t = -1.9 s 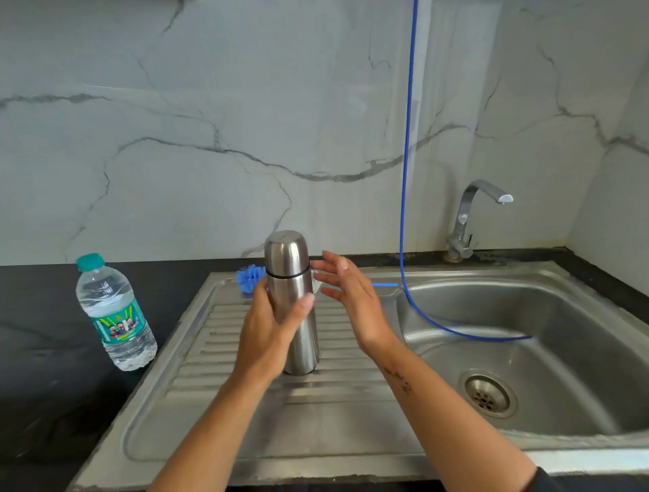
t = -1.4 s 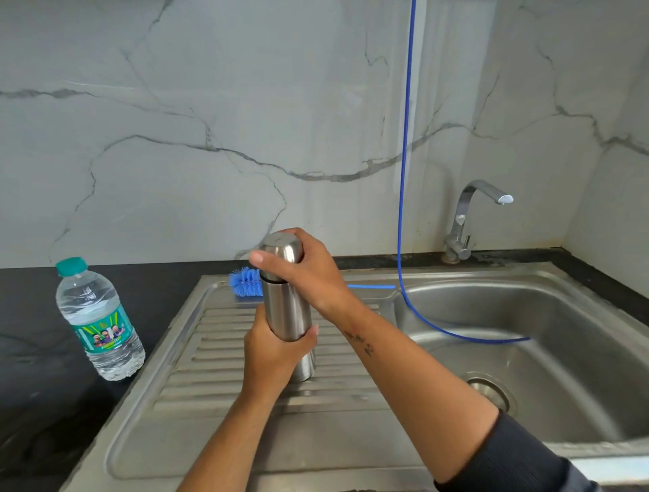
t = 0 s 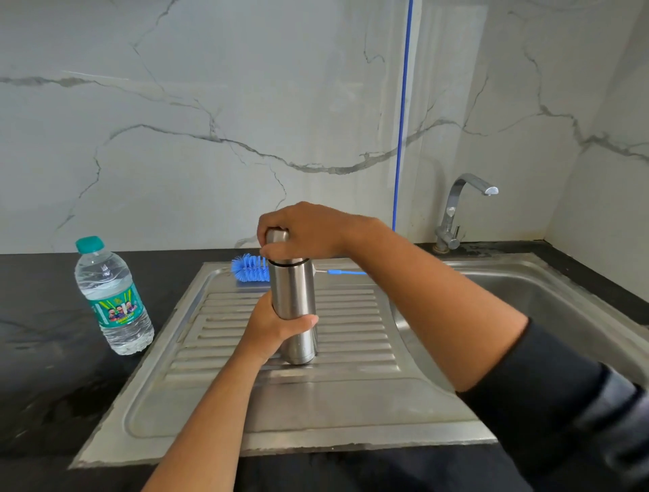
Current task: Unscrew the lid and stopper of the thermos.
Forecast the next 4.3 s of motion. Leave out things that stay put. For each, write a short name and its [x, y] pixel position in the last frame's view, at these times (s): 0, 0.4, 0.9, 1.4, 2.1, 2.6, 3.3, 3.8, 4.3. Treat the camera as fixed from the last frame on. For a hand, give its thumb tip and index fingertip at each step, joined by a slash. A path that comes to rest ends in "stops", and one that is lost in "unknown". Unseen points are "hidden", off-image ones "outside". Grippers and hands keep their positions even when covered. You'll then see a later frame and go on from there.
steel thermos body: [295, 308] [293, 308] [294, 308] [294, 308] [293, 304] [283, 302] [280, 302] [255, 304] [235, 312]
steel cup lid: [284, 246] [282, 245] [285, 244] [285, 245] [288, 212] [369, 291] [361, 329] stops
black thermos stopper: hidden hidden hidden hidden [280, 241] [280, 241] [280, 241] [229, 234] hidden
left hand: [317, 321]/[304, 298] [317, 321]/[304, 296] [317, 320]/[305, 295] [317, 320]/[304, 294] [316, 320]/[304, 293] [308, 313]/[292, 285] [305, 312]/[287, 285] [281, 311]/[261, 289] [262, 317]/[240, 293]
right hand: [261, 246]/[268, 244] [268, 254]/[269, 240] [262, 252]/[279, 234] [270, 252]/[280, 234] [264, 215]/[289, 196] [349, 296]/[373, 270] [340, 293]/[363, 263] [215, 234]/[251, 228] [183, 235]/[228, 239]

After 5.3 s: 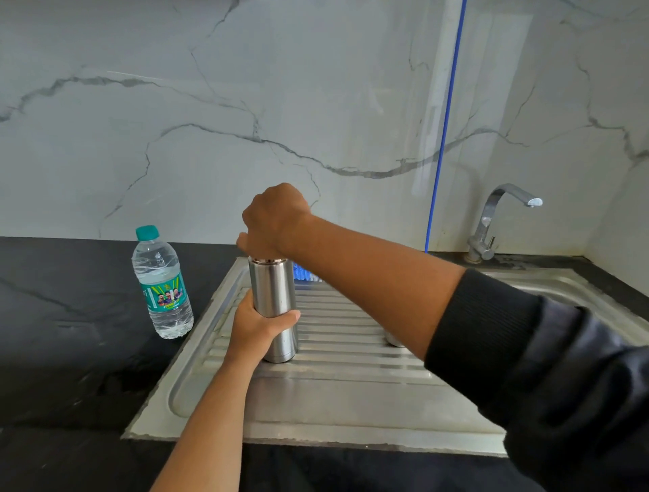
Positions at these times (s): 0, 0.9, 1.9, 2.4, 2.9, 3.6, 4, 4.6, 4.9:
black thermos stopper: hidden [262, 233] [268, 239] [269, 241] [272, 239] [271, 239] [271, 240] [270, 220] [317, 226]
right hand: [239, 224]/[274, 229] [242, 237]/[280, 234] [255, 246]/[275, 236] [245, 246]/[274, 231] [252, 241]/[266, 231] [249, 243]/[270, 232] [252, 247]/[264, 234] [250, 229]/[264, 210] [307, 242]/[319, 213]

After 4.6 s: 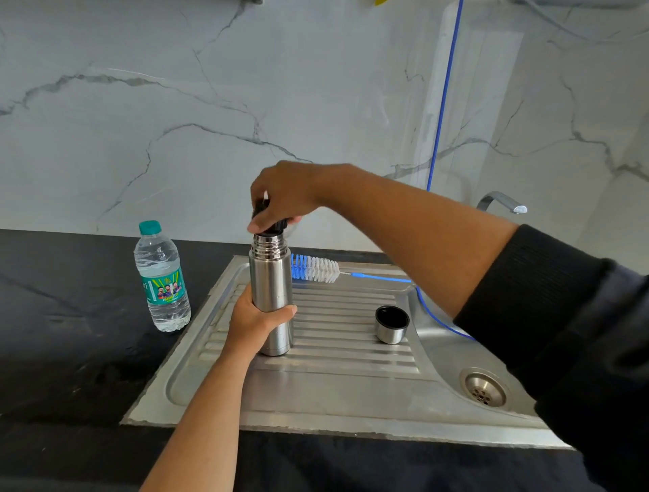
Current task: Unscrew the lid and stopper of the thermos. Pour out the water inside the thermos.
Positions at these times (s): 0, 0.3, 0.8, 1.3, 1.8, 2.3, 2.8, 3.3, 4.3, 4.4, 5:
steel thermos body: [272, 298] [271, 295] [262, 291] [261, 291] [265, 291] [359, 220] [496, 289] [493, 322] [513, 329] [514, 328] [515, 324]
black thermos stopper: [270, 218] [314, 225] [327, 303] [328, 322] stops
left hand: [295, 310]/[276, 284] [294, 308]/[275, 283] [286, 303]/[265, 279] [286, 303]/[264, 280] [288, 303]/[268, 280] [377, 257]/[350, 228] [461, 380]/[452, 346] [465, 387]/[448, 392] stops
right hand: [250, 226]/[264, 208] [304, 240]/[316, 213] [318, 314]/[331, 298] [321, 331]/[329, 308] [243, 280]/[262, 268] [342, 200]/[358, 196] [475, 276]/[495, 264] [482, 341]/[484, 312] [486, 345]/[476, 311] stops

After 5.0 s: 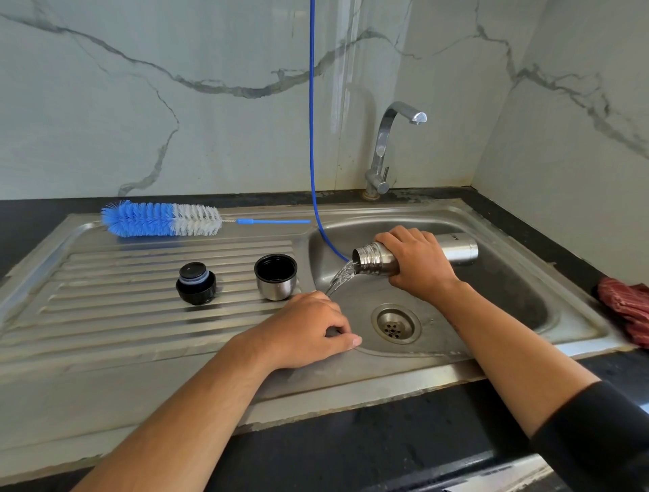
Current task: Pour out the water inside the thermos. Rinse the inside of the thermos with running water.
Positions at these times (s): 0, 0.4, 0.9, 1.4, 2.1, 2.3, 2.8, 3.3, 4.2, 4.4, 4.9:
steel thermos body: [418, 254] [418, 252] [420, 251] [419, 246] [417, 242] [416, 241] [411, 228] [404, 224] [405, 230] [381, 219] [402, 240]
left hand: [362, 336]/[349, 344] [362, 338]/[349, 344] [361, 337]/[348, 344] [361, 337]/[349, 344] [360, 336]/[349, 342] [360, 336]/[349, 343] [361, 336]/[350, 342] [360, 337]/[350, 343] [360, 338]/[348, 344] [360, 335]/[352, 336] [396, 179]/[391, 177]
right hand: [392, 277]/[380, 240] [390, 275]/[379, 239] [391, 273]/[380, 237] [389, 271]/[379, 236] [390, 269]/[374, 238] [390, 268]/[373, 238] [387, 258]/[366, 235] [383, 256]/[359, 232] [377, 257]/[364, 224] [366, 241]/[381, 202] [384, 226]/[405, 211]

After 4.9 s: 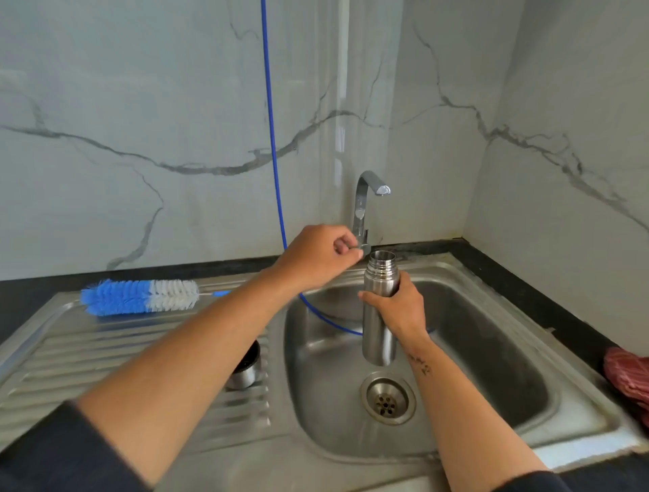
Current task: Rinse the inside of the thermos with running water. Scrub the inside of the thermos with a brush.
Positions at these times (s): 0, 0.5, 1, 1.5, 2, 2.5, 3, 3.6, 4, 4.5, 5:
steel thermos body: [380, 309] [380, 305] [379, 305] [375, 303] [374, 303] [374, 303] [375, 303] [376, 303] [373, 300] [330, 269] [202, 236]
chrome tap handle: [365, 239] [364, 236] [355, 238] [352, 249] [351, 249] [351, 249] [351, 247] [364, 236] stops
left hand: [360, 253]/[357, 250] [367, 225]/[366, 222] [348, 237]/[347, 236] [345, 255]/[339, 249] [348, 256]/[339, 249] [347, 256]/[339, 251] [342, 251]/[338, 248] [366, 227]/[361, 224] [348, 229]/[352, 230] [351, 304]/[328, 246] [236, 274]/[193, 223]
right hand: [360, 296]/[382, 278] [358, 288]/[380, 273] [357, 289]/[380, 271] [354, 290]/[377, 273] [353, 290]/[376, 272] [353, 290]/[376, 271] [354, 289]/[377, 271] [354, 289]/[376, 272] [351, 283]/[373, 271] [304, 242]/[327, 230] [280, 171]/[252, 205]

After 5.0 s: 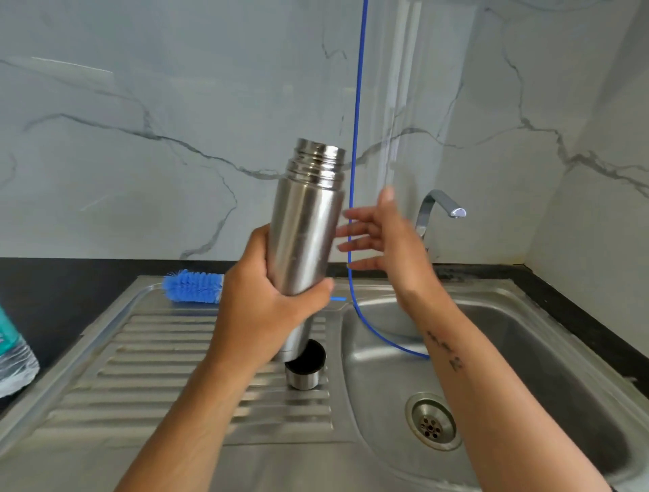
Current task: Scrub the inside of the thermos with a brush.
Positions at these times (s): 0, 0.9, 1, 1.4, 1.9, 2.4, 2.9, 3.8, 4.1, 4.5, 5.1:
steel thermos body: [303, 249] [248, 255] [245, 258] [201, 269] [186, 276] [203, 281] [204, 280] [208, 285] [221, 285] [213, 285] [218, 283]
blue and white bottle brush: [215, 288] [194, 287] [236, 284] [316, 248] [347, 190] [343, 179] [344, 182] [348, 207] [342, 219] [320, 204] [310, 215]
left hand: [330, 286]/[296, 236] [270, 286]/[233, 237] [264, 288]/[229, 238] [225, 295]/[189, 248] [203, 302]/[177, 256] [215, 307]/[194, 256] [216, 308]/[198, 256] [215, 312]/[206, 258] [225, 311]/[218, 258] [223, 310]/[210, 258] [227, 308]/[213, 254]
right hand: [376, 192]/[340, 221] [314, 294]/[302, 287] [320, 283]/[307, 276] [366, 222]/[398, 247] [417, 150]/[453, 183] [410, 135]/[456, 162] [408, 128]/[456, 152] [393, 156]/[450, 168] [387, 177]/[445, 181] [375, 166]/[413, 168] [371, 179]/[413, 184]

